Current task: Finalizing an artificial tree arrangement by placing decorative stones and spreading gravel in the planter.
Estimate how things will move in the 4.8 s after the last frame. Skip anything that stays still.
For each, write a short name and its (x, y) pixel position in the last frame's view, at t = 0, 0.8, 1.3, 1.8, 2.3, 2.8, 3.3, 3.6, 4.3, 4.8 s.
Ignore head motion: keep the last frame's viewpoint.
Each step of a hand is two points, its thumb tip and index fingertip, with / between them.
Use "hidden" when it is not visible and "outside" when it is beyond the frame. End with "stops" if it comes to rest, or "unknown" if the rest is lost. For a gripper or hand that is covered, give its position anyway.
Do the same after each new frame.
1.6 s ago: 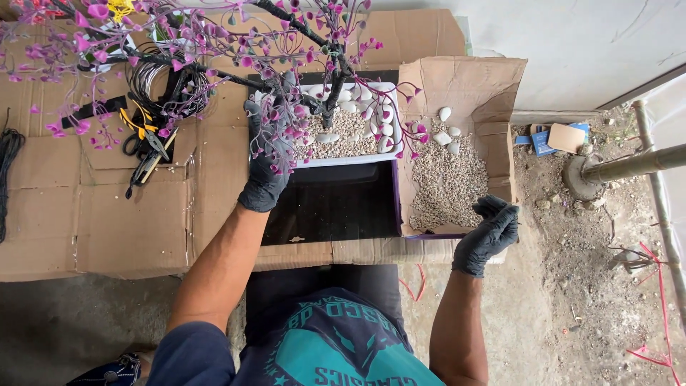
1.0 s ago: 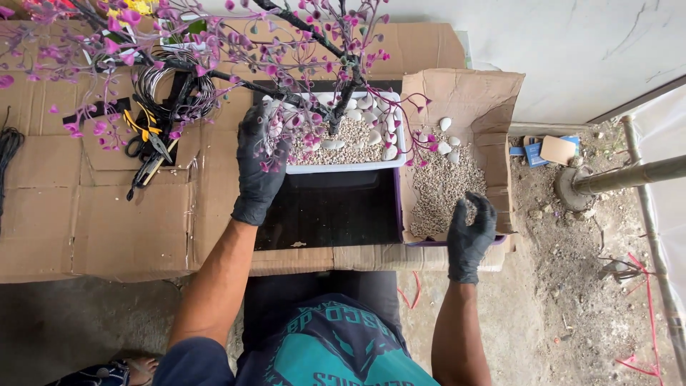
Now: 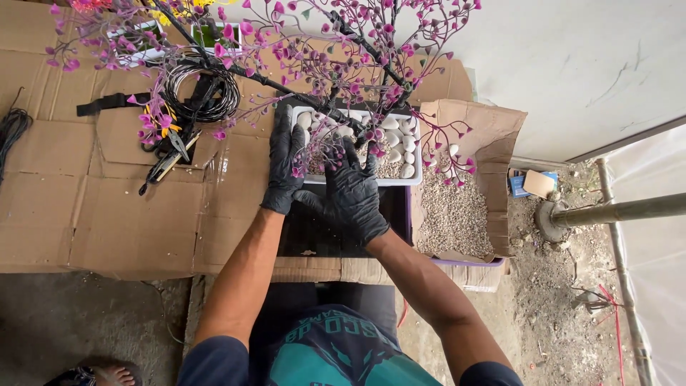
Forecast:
left hand: (303, 125)/(289, 105) (314, 128)/(288, 104) (286, 130)/(282, 111) (299, 131)/(282, 113) (356, 187)/(347, 160) (367, 181)/(358, 147) (364, 176)/(357, 137) (349, 182)/(350, 134) (343, 185)/(333, 134) (344, 189)/(333, 135)
right hand: (301, 195)/(322, 143) (303, 199)/(330, 153) (294, 190)/(319, 139) (301, 205)/(326, 151) (349, 197)/(371, 148) (345, 194)/(360, 146) (347, 187)/(362, 136) (350, 194)/(368, 136) (353, 191)/(377, 133) (359, 183)/(382, 128)

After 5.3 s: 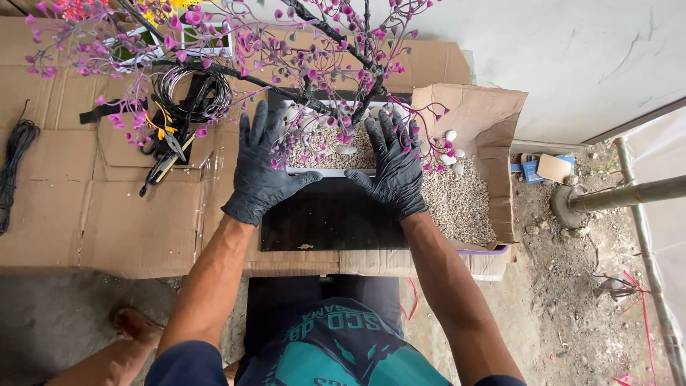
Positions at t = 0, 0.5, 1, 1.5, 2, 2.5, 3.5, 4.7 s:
left hand: (324, 174)/(305, 123) (328, 184)/(309, 134) (326, 178)/(307, 126) (327, 174)/(310, 120) (324, 181)/(308, 135) (336, 188)/(321, 143) (324, 168)/(309, 124) (345, 185)/(340, 142)
right hand: (344, 177)/(365, 121) (350, 177)/(369, 123) (345, 174)/(366, 124) (342, 177)/(364, 123) (342, 180)/(363, 125) (343, 177)/(366, 125) (342, 174)/(366, 125) (348, 191)/(362, 137)

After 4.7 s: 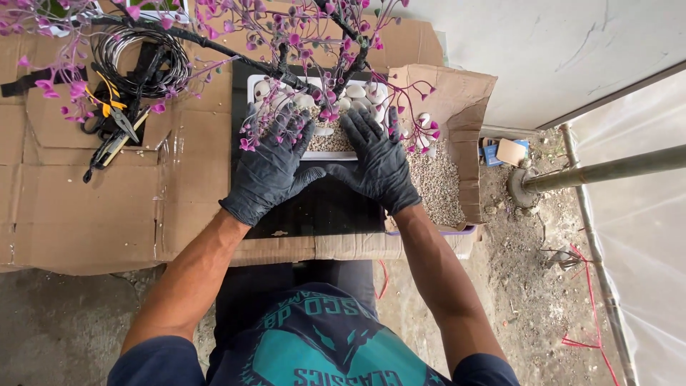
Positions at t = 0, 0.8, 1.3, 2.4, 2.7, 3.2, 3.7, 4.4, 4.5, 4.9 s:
handful of beige gravel: hidden hidden hidden hidden hidden hidden hidden (442, 190) (441, 189) (426, 160)
left hand: (322, 166)/(317, 120) (315, 170)/(296, 115) (312, 171)/(293, 121) (285, 230)/(268, 203) (275, 234)/(261, 210) (273, 239)/(264, 220) (275, 241)/(269, 220) (263, 207)/(250, 183) (271, 190)/(246, 158) (312, 149)/(258, 100)
right hand: (326, 173)/(340, 116) (329, 166)/(355, 105) (319, 176)/(342, 114) (393, 217)/(399, 199) (433, 207)/(437, 189) (423, 200)/(430, 186) (410, 187)/(428, 171) (451, 173)/(446, 179) (452, 173)/(448, 178) (448, 138)/(442, 150)

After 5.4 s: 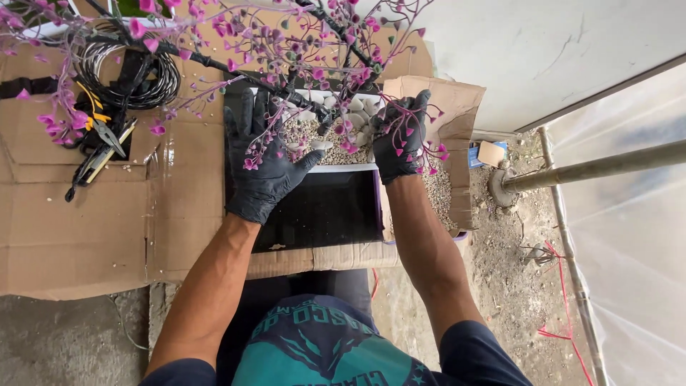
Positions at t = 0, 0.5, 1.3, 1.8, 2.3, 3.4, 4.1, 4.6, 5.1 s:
left hand: (329, 146)/(277, 107) (319, 134)/(270, 101) (333, 148)/(274, 105) (334, 146)/(271, 102) (307, 120)/(265, 92) (333, 154)/(283, 99) (313, 142)/(279, 100) (276, 226)/(260, 201) (292, 243)/(289, 228)
right hand: (413, 99)/(404, 114) (409, 93)/(397, 103) (413, 96)/(381, 88) (357, 179)/(376, 138) (337, 167)/(366, 116) (330, 174)/(356, 118) (319, 187)/(345, 130) (426, 205)/(433, 198) (331, 264)/(333, 258)

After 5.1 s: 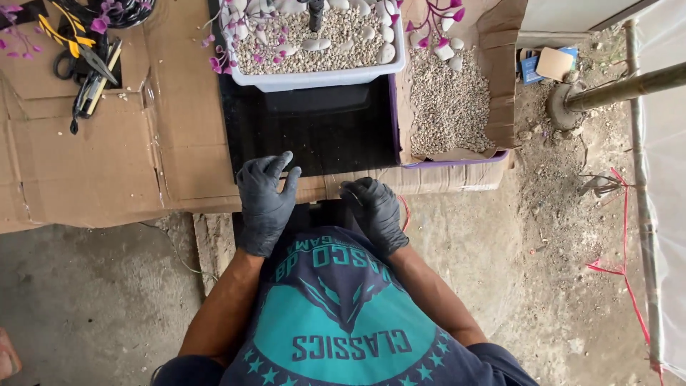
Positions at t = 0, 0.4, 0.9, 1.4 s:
left hand: (297, 170)/(291, 153) (285, 190)/(280, 175) (295, 137)/(271, 106) (320, 104)/(295, 53)
right hand: (342, 191)/(343, 185) (346, 187)/(346, 185) (409, 115)/(426, 86) (328, 109)/(349, 33)

